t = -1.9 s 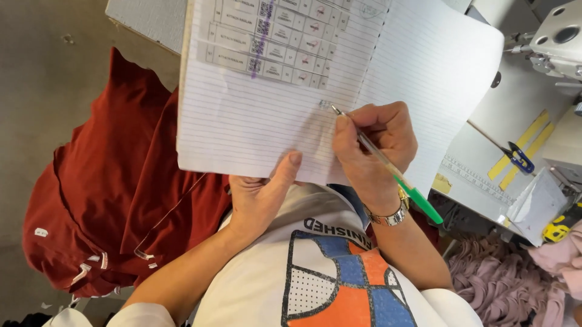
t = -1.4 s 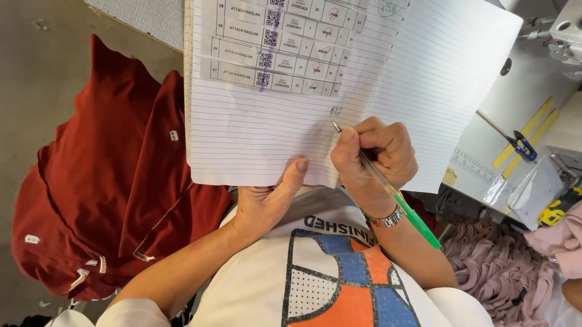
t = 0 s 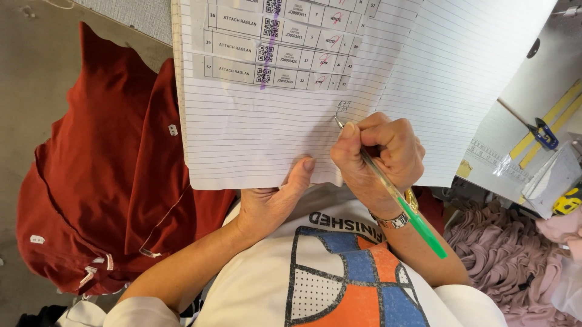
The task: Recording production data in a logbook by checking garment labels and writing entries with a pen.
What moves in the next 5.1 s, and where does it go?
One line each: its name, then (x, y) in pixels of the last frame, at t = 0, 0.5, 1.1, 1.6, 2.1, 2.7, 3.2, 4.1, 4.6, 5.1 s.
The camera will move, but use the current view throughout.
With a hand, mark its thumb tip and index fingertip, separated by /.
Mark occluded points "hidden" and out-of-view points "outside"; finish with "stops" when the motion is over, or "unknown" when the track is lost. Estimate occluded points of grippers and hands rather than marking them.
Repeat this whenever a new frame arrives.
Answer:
lined logbook with pasted labels: (389, 60) (392, 63) (391, 65) (401, 67) (431, 100) (394, 82) (385, 78) (407, 79) (428, 104) (514, 134)
ballpoint pen with green cap: (390, 186) (388, 190) (390, 191) (457, 177) (515, 184) (538, 175) (531, 172) (526, 163) (528, 170) (531, 175)
left hand: (313, 164)/(307, 138) (310, 165)/(307, 139) (305, 166)/(305, 144) (318, 182)/(318, 204) (369, 212)/(351, 220) (433, 229)/(458, 194) (305, 307)/(315, 256) (199, 181)/(233, 165) (225, 227)/(255, 216) outside
right hand: (354, 125)/(368, 151) (360, 124)/(370, 153) (363, 128)/(372, 157) (440, 119)/(439, 128) (542, 128)/(499, 104) (511, 131)/(510, 113) (503, 125)/(502, 106) (509, 116)/(503, 102) (514, 127)/(510, 99) (527, 133)/(515, 100)

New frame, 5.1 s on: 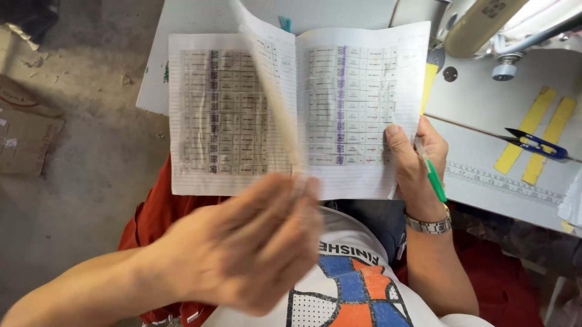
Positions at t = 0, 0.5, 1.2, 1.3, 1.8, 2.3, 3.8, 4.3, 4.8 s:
ballpoint pen with green cap: (425, 161) (439, 160) (436, 159) (434, 158) (436, 159) (439, 158) (463, 134) (443, 133) (439, 134)
left hand: (312, 233)/(312, 212) (408, 210)/(429, 179) (391, 188)/(397, 177) (391, 188)/(396, 178) (393, 87)/(393, 43) (405, 104)/(405, 41) (406, 38)/(401, 48) (407, 37)/(392, 52) (414, 38)/(401, 50)
right hand: (389, 126)/(388, 108) (409, 123)/(405, 111) (405, 120)/(403, 109) (405, 120)/(405, 107) (408, 116)/(409, 101) (410, 117)/(408, 103) (428, 93)/(414, 86) (409, 92)/(408, 86) (412, 93)/(409, 87)

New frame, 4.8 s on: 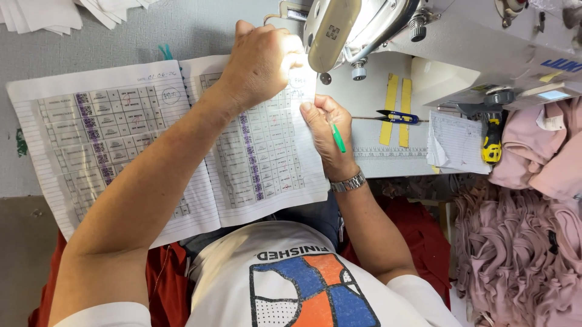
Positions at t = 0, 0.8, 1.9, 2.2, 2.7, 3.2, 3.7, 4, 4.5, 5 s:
lined logbook with pasted labels: (200, 145) (202, 143) (202, 144) (201, 144) (199, 144) (199, 144) (206, 147) (209, 150) (218, 156) (213, 144)
ballpoint pen with green cap: (336, 132) (332, 136) (331, 139) (331, 138) (330, 138) (336, 135) (332, 134) (331, 134) (333, 204) (309, 195)
left hand: (290, 58)/(284, 70) (274, 67)/(286, 70) (278, 66)/(281, 67) (277, 64)/(280, 67) (291, 62)/(280, 70) (295, 59)/(292, 70) (296, 62)/(287, 69) (296, 63)/(287, 66) (287, 129)/(252, 145) (150, 146)/(129, 176)
right hand: (304, 104)/(300, 99) (309, 106)/(305, 106) (310, 108)/(306, 104) (308, 107)/(304, 103) (306, 107)/(304, 102) (308, 105)/(304, 102) (312, 105)/(306, 103) (312, 106)/(307, 106) (304, 149)/(288, 127) (274, 164)/(255, 139)

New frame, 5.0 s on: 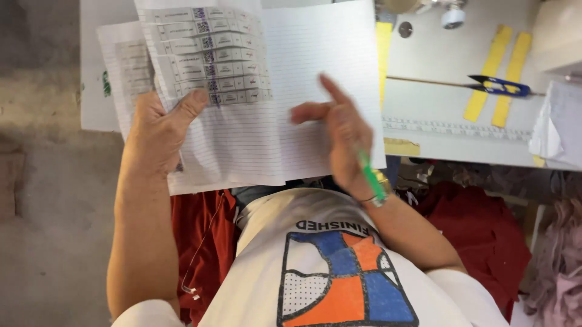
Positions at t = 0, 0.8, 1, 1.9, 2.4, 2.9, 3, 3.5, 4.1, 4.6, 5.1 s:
lined logbook with pasted labels: (268, 95) (239, 102) (201, 92) (224, 72) (232, 72) (239, 74) (240, 74) (240, 74) (238, 73) (217, 75) (209, 114)
ballpoint pen with green cap: (364, 163) (302, 171) (271, 118) (295, 129) (289, 129) (288, 129) (289, 129) (292, 131) (292, 135) (296, 111) (360, 156)
left hand: (207, 91)/(188, 119) (145, 148)/(146, 166) (138, 153)/(136, 146) (176, 147)/(174, 142) (180, 147)/(176, 140) (183, 150)/(178, 143) (183, 151)/(178, 143) (182, 151)/(176, 142) (180, 149)/(173, 139) (161, 148)/(153, 146) (307, 89)/(296, 98)
right hand: (328, 123)/(312, 93) (283, 129)/(264, 100) (252, 98)/(235, 70) (255, 109)/(267, 120) (251, 106)/(263, 119) (249, 109)/(262, 122) (250, 108)/(263, 122) (253, 106)/(266, 120) (255, 107)/(266, 122) (265, 82)/(276, 89) (339, 86)/(321, 71)

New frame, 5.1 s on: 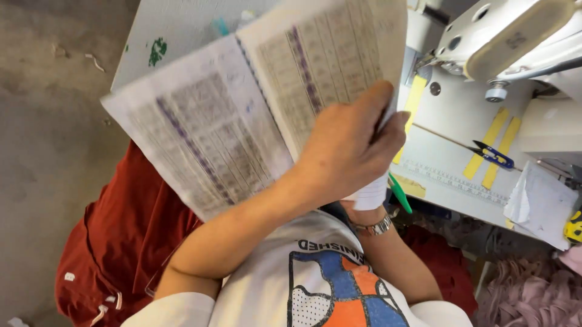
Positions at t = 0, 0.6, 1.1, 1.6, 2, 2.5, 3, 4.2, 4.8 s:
lined logbook with pasted labels: (271, 114) (284, 136) (298, 123) (336, 86) (314, 92) (308, 94) stops
ballpoint pen with green cap: (396, 186) (432, 180) (425, 177) (418, 163) (392, 161) (356, 169) (351, 166) (353, 167) (361, 163)
left hand: (396, 118)/(379, 123) (397, 112)/(386, 119) (405, 101)/(392, 108) (264, 117)/(261, 109) (206, 126)/(201, 145) (203, 126)/(200, 144) (205, 125)/(201, 142) (207, 121)/(182, 148) (205, 122)/(182, 149)
right hand: (394, 121)/(375, 103) (434, 140)/(414, 123) (440, 142)/(420, 124) (437, 128)/(422, 114) (357, 122)/(362, 118) (316, 134)/(332, 149) (316, 129)/(330, 145) (320, 127)/(335, 143) (327, 123)/(338, 137)

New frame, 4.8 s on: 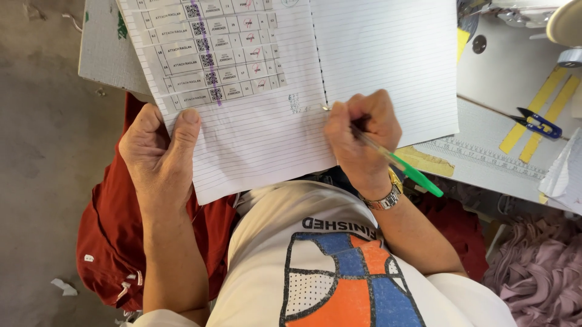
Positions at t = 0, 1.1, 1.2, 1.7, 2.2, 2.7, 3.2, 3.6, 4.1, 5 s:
lined logbook with pasted labels: (320, 64) (317, 64) (319, 64) (320, 63) (323, 69) (319, 64) (315, 55) (311, 53) (315, 54) (316, 56)
ballpoint pen with green cap: (383, 152) (483, 134) (483, 138) (498, 154) (390, 209) (412, 130) (360, 152) (358, 150) stops
left hand: (192, 112)/(168, 148) (441, 148)/(430, 153) (453, 212)/(453, 204) (433, 299)/(447, 207) (287, 157)/(286, 164) (286, 151)/(288, 148) (280, 138)/(295, 165) (281, 135)/(295, 164) (284, 134)/(298, 161) (284, 134)/(297, 159)
right hand: (341, 102)/(355, 120) (448, 98)/(459, 75) (448, 101)/(456, 76) (454, 111)/(455, 81) (351, 147)/(320, 102) (382, 85)/(366, 70) (314, 113)/(329, 117) (316, 107)/(333, 127) stops

